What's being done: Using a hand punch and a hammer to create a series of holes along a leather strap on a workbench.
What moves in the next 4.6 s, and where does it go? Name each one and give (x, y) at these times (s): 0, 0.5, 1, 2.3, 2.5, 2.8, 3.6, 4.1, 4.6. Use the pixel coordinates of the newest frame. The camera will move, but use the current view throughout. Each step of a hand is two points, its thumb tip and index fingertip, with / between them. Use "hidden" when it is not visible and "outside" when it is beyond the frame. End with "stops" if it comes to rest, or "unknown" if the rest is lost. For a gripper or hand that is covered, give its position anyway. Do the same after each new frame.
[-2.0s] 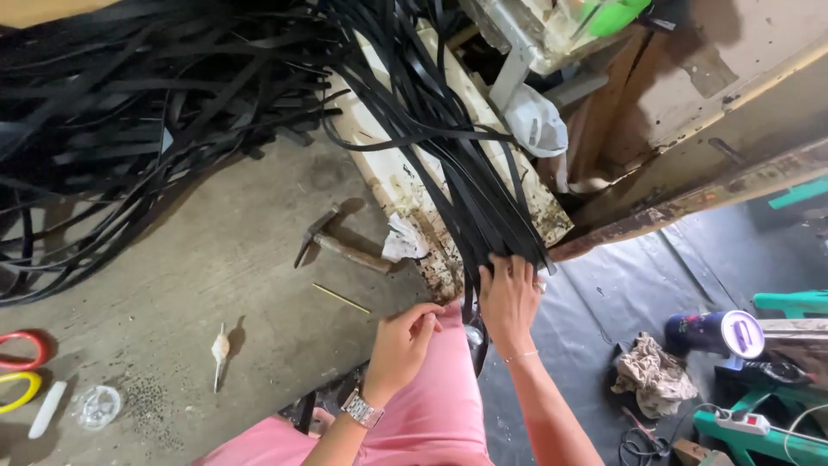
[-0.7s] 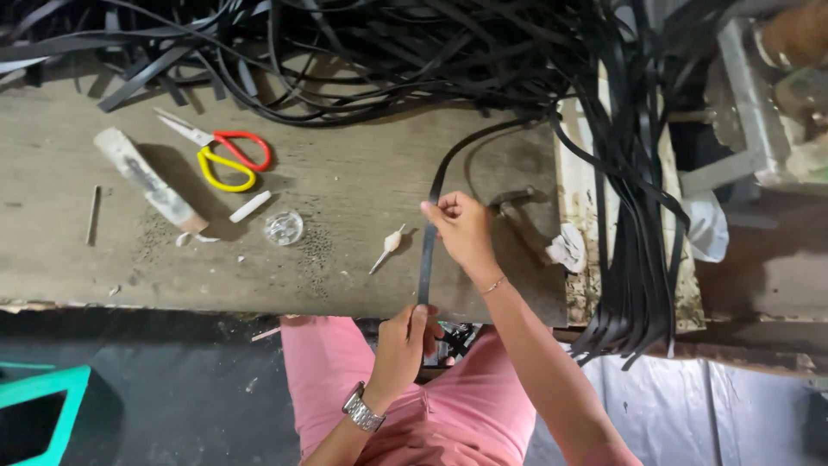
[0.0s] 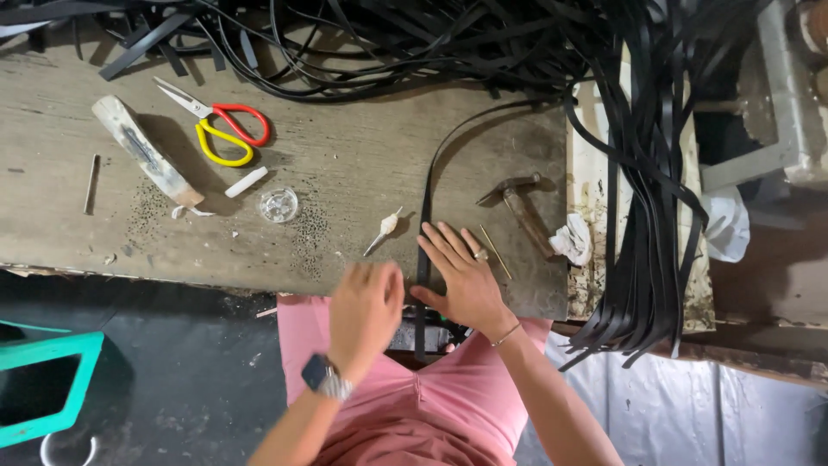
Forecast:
black leather strap: (427, 203) (434, 197) (437, 187) stops
hand punch with white wrapped grip: (387, 227) (404, 212) (412, 231) (418, 233) (420, 237) (424, 246) (428, 250) stops
wooden-handled hammer: (520, 210) (520, 210) (520, 210) (520, 210) (520, 210) (520, 210) (502, 254) (472, 259) (514, 202)
left hand: (400, 272)/(396, 276) (410, 213)/(403, 206) (415, 232)/(413, 220) (420, 236)/(415, 223) (423, 244)/(419, 230) (431, 251)/(427, 240) (427, 256)/(429, 243) (428, 261)/(429, 248) (430, 261)/(434, 249)
right hand: (406, 290)/(416, 238) (410, 288)/(423, 228) (413, 277)/(432, 222) (411, 279)/(425, 231) (411, 280)/(425, 231) (411, 283)/(426, 232) (495, 279)/(503, 282) (465, 288)/(480, 281) (500, 222)/(511, 192)

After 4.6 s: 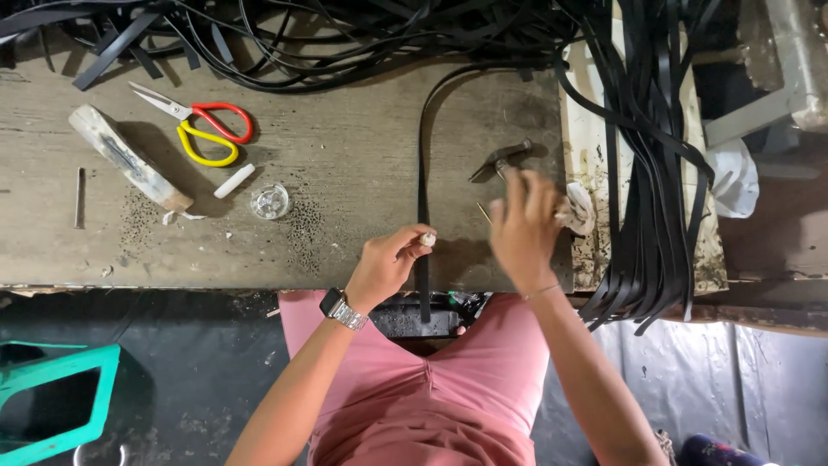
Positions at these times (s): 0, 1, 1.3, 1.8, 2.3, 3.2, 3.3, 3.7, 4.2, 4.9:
hand punch with white wrapped grip: (427, 239) (413, 221) (424, 232) (428, 240) (428, 239) (424, 235) (416, 225) (406, 218) (418, 228) (427, 239)
wooden-handled hammer: (510, 179) (516, 178) (516, 178) (519, 181) (501, 245) (521, 185) (521, 185) (521, 185) (521, 185) (500, 234)
left hand: (428, 247)/(432, 235) (415, 226)/(413, 210) (422, 235)/(429, 221) (424, 241)/(434, 231) (420, 243)/(432, 231) (421, 240)/(428, 225) (415, 229)/(418, 210) (406, 220)/(407, 203) (419, 229)/(424, 216) (420, 243)/(431, 230)
right hand: (498, 200)/(506, 169) (411, 273)/(425, 232) (411, 272)/(425, 230) (514, 189)/(521, 199) (500, 273)/(503, 271) (415, 262)/(421, 217) (414, 261)/(421, 216) (415, 269)/(423, 229) (414, 270)/(424, 230) (493, 254)/(504, 256)

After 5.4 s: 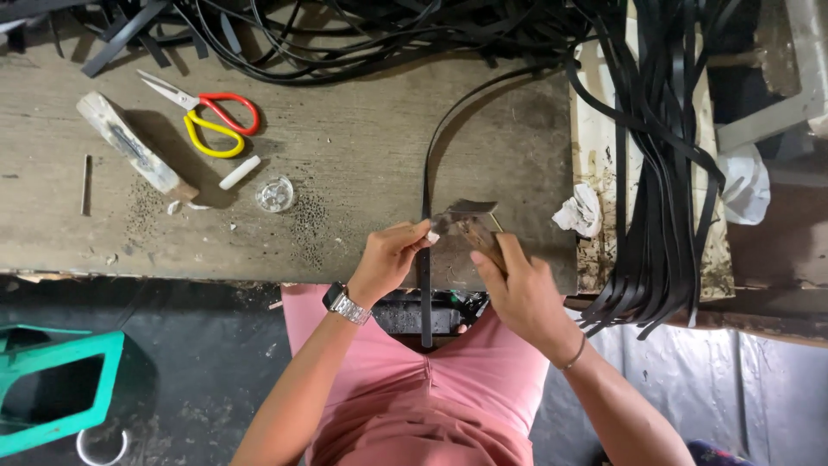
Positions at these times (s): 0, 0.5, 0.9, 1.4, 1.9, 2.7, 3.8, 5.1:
hand punch with white wrapped grip: (432, 237) (431, 234) (398, 209) (416, 218) (418, 216) (425, 227) (431, 230) (414, 212)
wooden-handled hammer: (479, 237) (524, 181) (524, 181) (524, 181) (524, 181) (525, 182) (481, 232) (522, 182)
left hand: (424, 239)/(433, 224) (428, 238)/(437, 224) (400, 214)/(398, 196) (428, 225)/(415, 207) (428, 221)/(420, 206) (436, 235)/(434, 220) (436, 237)/(431, 225) (424, 218)/(417, 201)
right hand: (467, 261)/(484, 248) (491, 204)/(499, 175) (417, 263)/(423, 221) (417, 267)/(427, 230) (415, 268)/(426, 229) (513, 212)/(538, 190) (481, 259)/(491, 247) (420, 262)/(427, 222)

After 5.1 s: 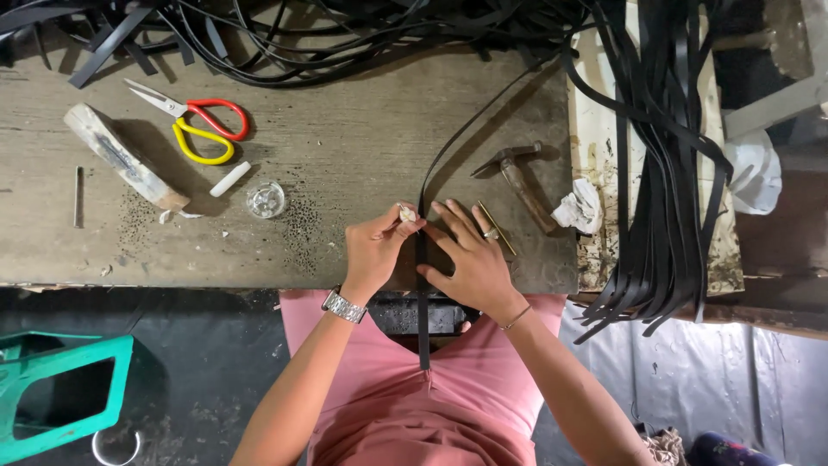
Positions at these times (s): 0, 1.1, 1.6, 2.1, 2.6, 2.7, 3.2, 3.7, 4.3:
black leather strap: (423, 186) (423, 188) (423, 188) (423, 188) (422, 189) (422, 188) (430, 189) (441, 191) (412, 185)
hand punch with white wrapped grip: (408, 215) (420, 225) (425, 226) (422, 223) (366, 199) (374, 211) (422, 226) (420, 245) (410, 245)
wooden-handled hammer: (517, 181) (521, 175) (500, 226) (517, 178) stops
left hand: (418, 221)/(410, 204) (429, 230)/(428, 220) (430, 232)/(429, 223) (429, 230)/(429, 216) (367, 198)/(377, 191) (376, 206)/(389, 213) (432, 231)/(430, 231) (432, 252)/(428, 244) (425, 247)/(417, 245)
right hand: (415, 266)/(422, 225) (516, 195)/(535, 184) (503, 261)/(503, 244) (513, 194)/(527, 177) (413, 253)/(415, 211) (412, 252)/(416, 210) (449, 215)/(438, 199) (442, 159)/(434, 165) (428, 210)/(449, 179)

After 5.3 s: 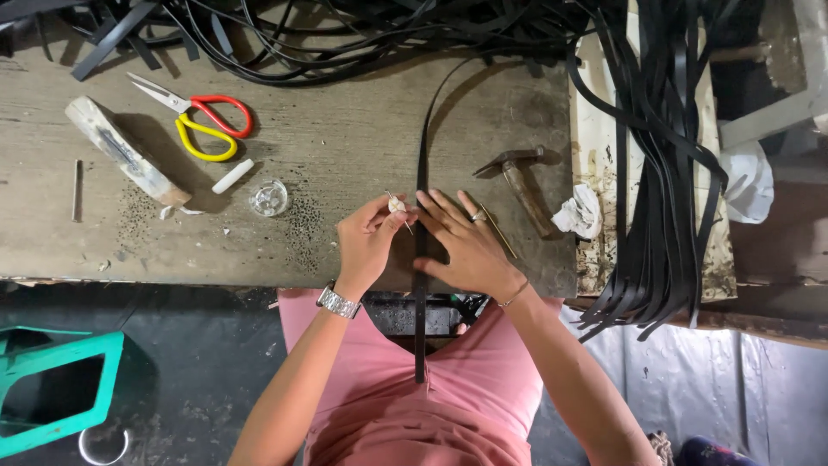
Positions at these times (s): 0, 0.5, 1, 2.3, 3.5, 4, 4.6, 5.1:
hand punch with white wrapped grip: (397, 207) (407, 215) (412, 219) (413, 218) (424, 235) (426, 238) (425, 235) (399, 202)
wooden-handled hammer: (520, 185) (520, 185) (520, 185) (520, 185) (496, 219) (465, 241) (515, 183) (515, 183)
left hand: (404, 211)/(401, 195) (420, 223)/(411, 205) (421, 227)/(413, 209) (420, 225)/(413, 208) (433, 242)/(430, 229) (432, 247)/(427, 236) (436, 244)/(432, 229) (406, 204)/(403, 190)
right hand: (408, 266)/(412, 208) (406, 294)/(411, 214) (406, 293)/(415, 217) (406, 294)/(414, 217) (499, 242)/(502, 240) (486, 271)/(497, 254) (475, 215)/(491, 180) (415, 262)/(419, 216)

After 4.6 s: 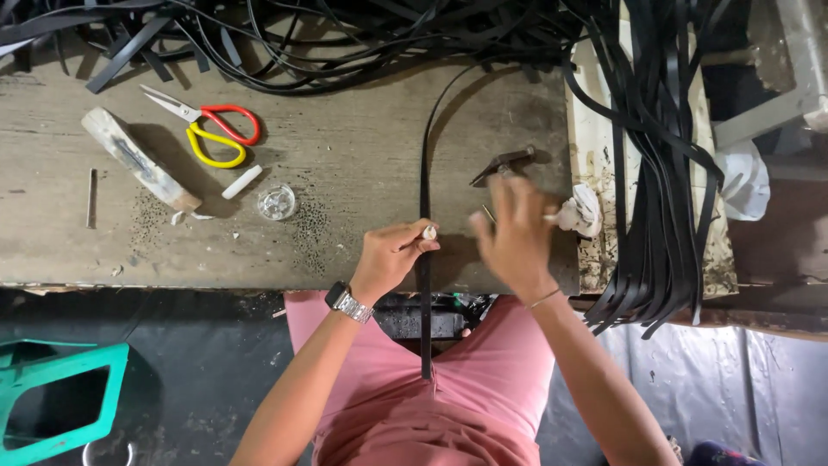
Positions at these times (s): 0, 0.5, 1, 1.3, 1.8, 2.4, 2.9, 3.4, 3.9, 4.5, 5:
hand punch with white wrapped grip: (428, 233) (403, 201) (411, 203) (412, 204) (420, 217) (428, 218) (428, 220) (427, 219) (410, 186) (413, 188) (421, 194)
wooden-handled hammer: (514, 183) (514, 183) (514, 183) (514, 183) (514, 183) (479, 219) (474, 220) (517, 181) stops
left hand: (439, 241)/(435, 227) (410, 203)/(407, 190) (420, 207)/(414, 193) (419, 208)/(413, 194) (432, 223)/(427, 207) (432, 225)/(430, 207) (435, 229)/(432, 210) (436, 228)/(433, 213) (415, 192)/(404, 171) (421, 193)/(414, 176) (429, 202)/(422, 184)
right hand: (477, 214)/(492, 180) (419, 259)/(422, 215) (422, 258)/(429, 219) (420, 259)/(431, 220) (492, 200)/(510, 174) (481, 243)/(493, 248) (476, 243)/(484, 231) (483, 212)/(483, 184) (412, 251)/(426, 205) (416, 251)/(429, 212) (413, 253)/(433, 206)

